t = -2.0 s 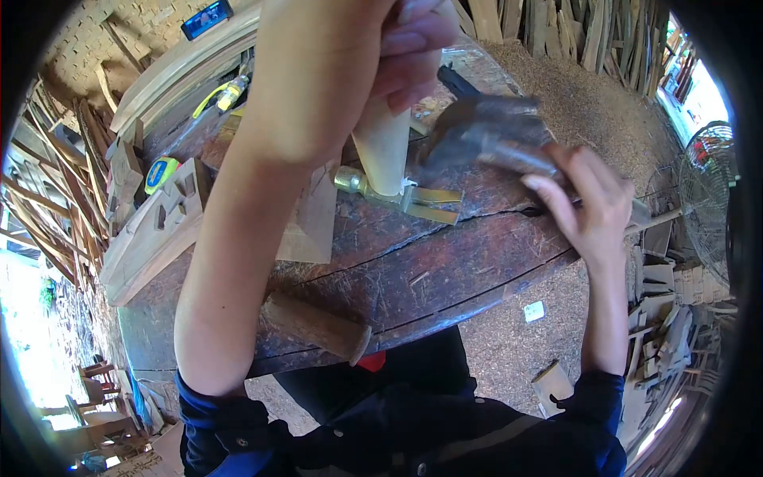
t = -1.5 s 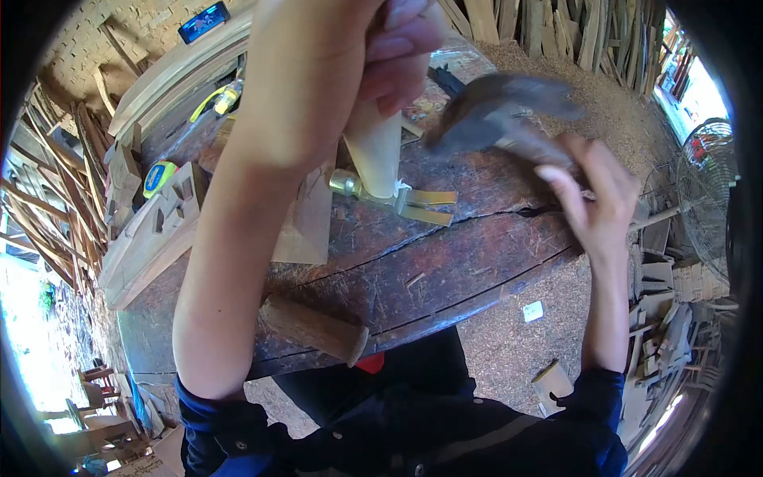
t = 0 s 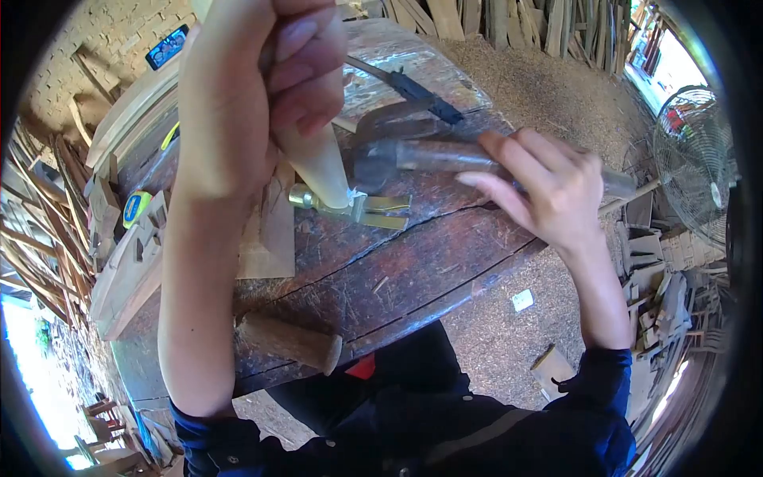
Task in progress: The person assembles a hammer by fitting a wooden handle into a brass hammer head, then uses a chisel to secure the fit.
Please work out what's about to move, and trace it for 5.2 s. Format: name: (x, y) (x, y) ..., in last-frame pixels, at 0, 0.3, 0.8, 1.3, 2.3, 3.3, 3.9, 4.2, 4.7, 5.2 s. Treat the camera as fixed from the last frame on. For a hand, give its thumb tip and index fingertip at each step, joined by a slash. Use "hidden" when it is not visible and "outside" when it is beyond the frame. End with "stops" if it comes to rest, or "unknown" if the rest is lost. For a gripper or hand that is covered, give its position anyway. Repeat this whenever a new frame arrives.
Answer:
brass claw hammer with pale wooden handle: (312, 153) (304, 159) (317, 151) (42, 248) (144, 245) (102, 235) (121, 246) (128, 246) (135, 238) (136, 236)
dark steel claw hammer: (475, 159) (467, 164) (481, 158) (447, 174) stops
left hand: (254, 8)/(232, 79) outside/(258, 51) outside/(255, 54) unknown
right hand: (473, 180)/(497, 149) (456, 189)/(484, 156) (466, 180)/(495, 153) (430, 175)/(456, 157) (245, 232)/(244, 230) (236, 167)/(233, 153) (229, 241)/(232, 228) (232, 243)/(234, 235) (227, 236)/(231, 229) (236, 235)/(228, 225)

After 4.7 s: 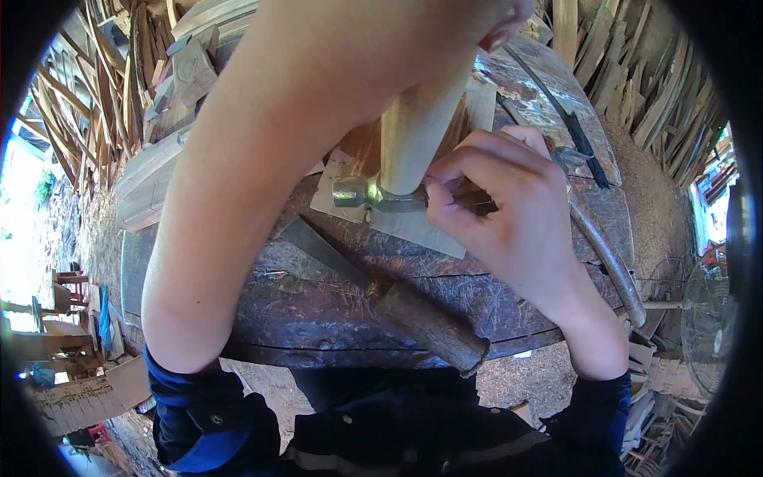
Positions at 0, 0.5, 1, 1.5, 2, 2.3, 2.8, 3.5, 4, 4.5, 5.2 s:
brass claw hammer with pale wooden handle: (417, 125) (416, 124) (418, 168) (224, 439) (101, 405) (103, 400) (107, 400) (108, 371) (102, 358) (108, 355) (108, 348)
wooden-handled chisel: (387, 296) (387, 296) (387, 296) (381, 295) (375, 294) (339, 365) (294, 364) (293, 363) (290, 360) (272, 347) (291, 361)
right hand: (442, 191)/(457, 188) (448, 194)/(450, 179) (438, 216)/(447, 211) (335, 347)/(353, 349) (376, 349)/(374, 298) (335, 417)/(318, 366) (303, 414)/(268, 355) (308, 412)/(261, 355) (305, 405)/(269, 350) (282, 397)/(249, 334) (297, 406)/(266, 348)

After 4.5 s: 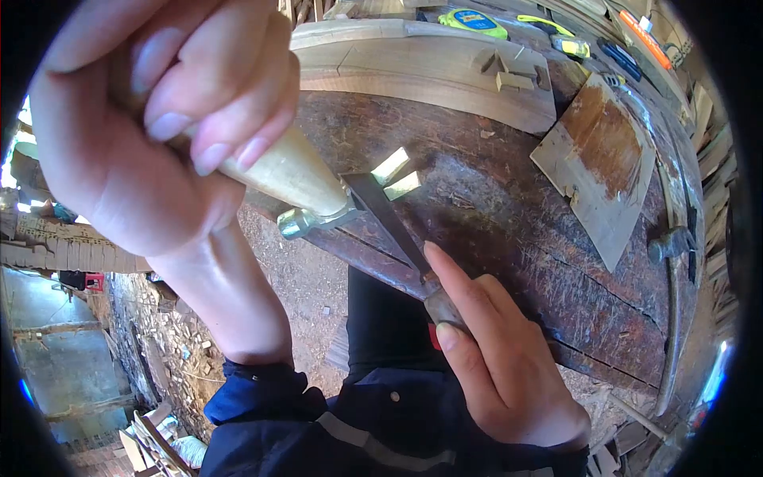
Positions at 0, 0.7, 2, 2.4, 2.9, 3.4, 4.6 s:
brass claw hammer with pale wooden handle: (280, 167) (277, 159) (209, 191) (201, 210) (208, 223) (211, 213) (224, 198)
wooden-handled chisel: (429, 277) (445, 298) (442, 304) (436, 304) (430, 315) (420, 316) (428, 312)
left hand: outside/(117, 92) (108, 48)/(124, 118) outside/(135, 57) outside/(209, 14) outside outside/(137, 76) outside/(137, 88)
right hand: (449, 336)/(442, 250) (468, 352)/(455, 273) (464, 369)/(449, 291) (455, 379)/(443, 305) (441, 388)/(432, 313) (442, 378)/(431, 320) (447, 380)/(434, 318)

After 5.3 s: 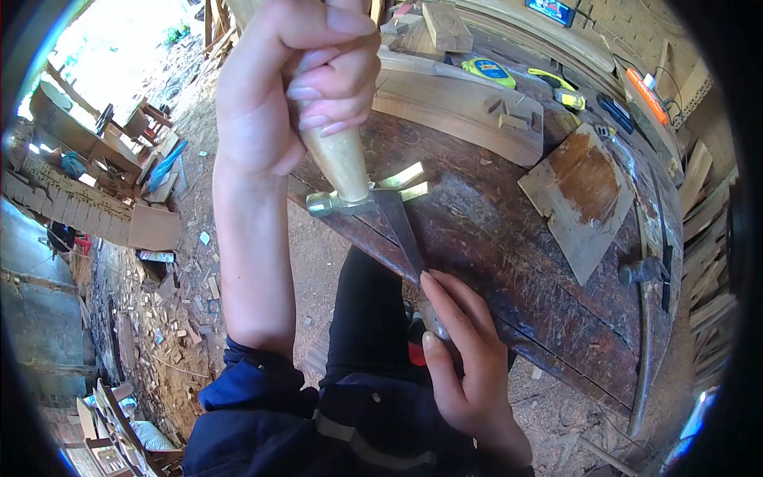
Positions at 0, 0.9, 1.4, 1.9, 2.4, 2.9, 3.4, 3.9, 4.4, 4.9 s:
brass claw hammer with pale wooden handle: (335, 145) (341, 141) (316, 144) (266, 156) (279, 160) (292, 138) (298, 112) (288, 103) (313, 108) (310, 108)
wooden-handled chisel: (423, 284) (433, 278) (447, 282) (446, 270) (475, 243) (475, 243) (475, 236) stops
left hand: (327, 19)/(292, 57) (325, 26)/(293, 63) (356, 25)/(333, 60) (320, 11)/(296, 70) outside/(347, 55) outside/(375, 48) outside/(337, 72) outside/(311, 84) outside/(325, 88) outside/(325, 80)
right hand: (437, 337)/(432, 275) (443, 322)/(434, 269) (461, 313)/(465, 250) (460, 322)/(462, 258) (502, 280)/(487, 219) (499, 280)/(488, 226) (505, 273)/(496, 222) (504, 267)/(499, 220) (503, 265)/(499, 220) unknown

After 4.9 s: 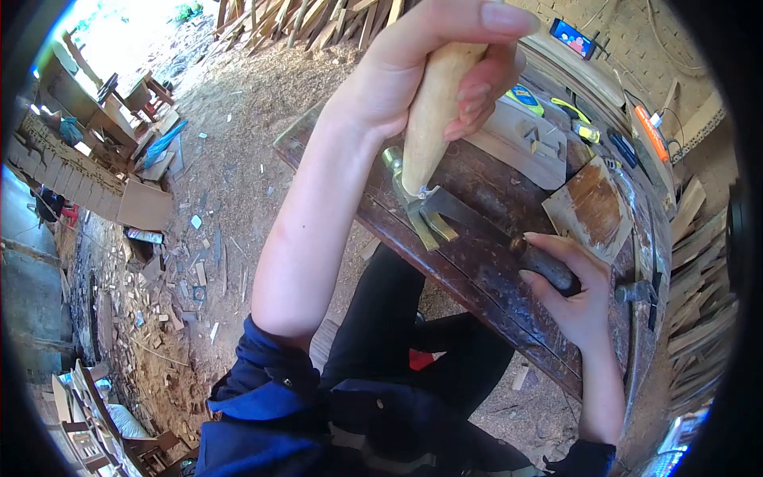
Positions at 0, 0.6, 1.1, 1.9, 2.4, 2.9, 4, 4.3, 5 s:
brass claw hammer with pale wooden handle: (434, 113) (425, 113) (417, 133) (412, 125) (389, 127) (407, 107) (429, 104) (417, 106) (416, 113)
wooden-handled chisel: (516, 246) (514, 247) (532, 261) (526, 261) (519, 260) (519, 261) (509, 257) (514, 250) (512, 249)
left hand: (486, 4)/(451, 91) (487, 17)/(450, 93) (512, 41)/(517, 74) (507, 46)/(497, 70) (481, 27)/(467, 68) (493, 6)/(472, 68) (502, 8)/(473, 84) (496, 3)/(464, 80) (502, 6)/(467, 80)

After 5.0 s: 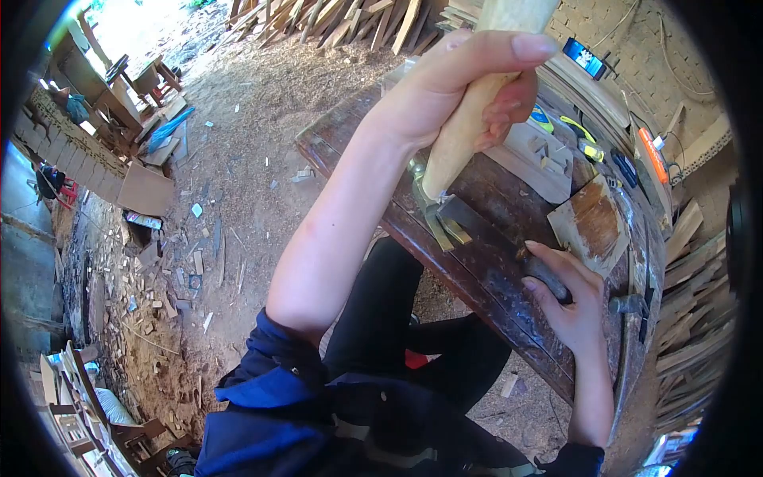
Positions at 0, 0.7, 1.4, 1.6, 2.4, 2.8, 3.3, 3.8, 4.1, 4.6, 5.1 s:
brass claw hammer with pale wooden handle: (463, 129) (482, 114) (496, 107) (497, 113) (490, 100) (491, 92) (487, 102) (466, 131) (467, 137) stops
wooden-handled chisel: (521, 255) (525, 251) (525, 247) (524, 249) (521, 248) (521, 245) (525, 257) (523, 270) stops
left hand: (547, 49)/(508, 105) (531, 35)/(493, 109) (517, 20)/(486, 112) (484, 10)/(479, 104) (409, 13)/(459, 109) (410, 4)/(466, 107) (517, 46)/(520, 103) (536, 50)/(523, 116) (543, 64)/(540, 116) (538, 56)/(535, 111) (537, 47)/(535, 105)

